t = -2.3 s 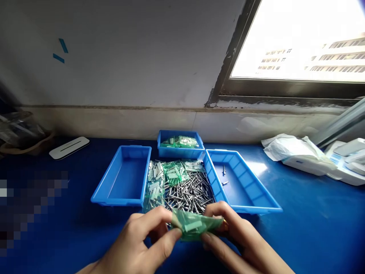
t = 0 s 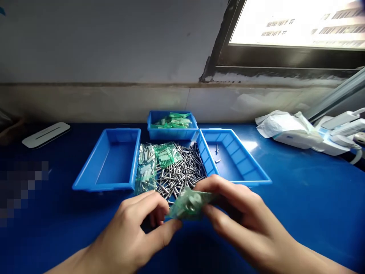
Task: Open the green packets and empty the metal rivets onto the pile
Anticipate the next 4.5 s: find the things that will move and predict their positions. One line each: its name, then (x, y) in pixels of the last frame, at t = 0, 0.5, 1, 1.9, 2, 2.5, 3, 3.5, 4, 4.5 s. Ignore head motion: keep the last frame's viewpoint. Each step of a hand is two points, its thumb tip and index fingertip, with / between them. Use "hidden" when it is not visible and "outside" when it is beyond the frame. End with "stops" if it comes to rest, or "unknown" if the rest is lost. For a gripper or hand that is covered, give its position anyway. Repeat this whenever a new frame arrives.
green plastic packet of rivets: (188, 204) (181, 198) (193, 211) (186, 205) (186, 206) (182, 213) (193, 207) (191, 219) (191, 219) (182, 218)
left hand: (175, 216)/(166, 229) (173, 213)/(177, 221) (169, 212)/(175, 202) (168, 214)/(174, 193) (171, 212)/(175, 202) (179, 240)/(188, 243) (171, 216)/(177, 227) (165, 203)/(178, 208) (164, 228)/(197, 227) (174, 215)/(174, 216)
right hand: (206, 209)/(196, 219) (199, 199)/(208, 201) (188, 215)/(176, 216) (192, 216)/(196, 233) (193, 215)/(196, 234) (183, 248)/(184, 225) (197, 212)/(185, 207) (205, 216)/(202, 227) (192, 251)/(183, 242) (188, 228)/(193, 249)

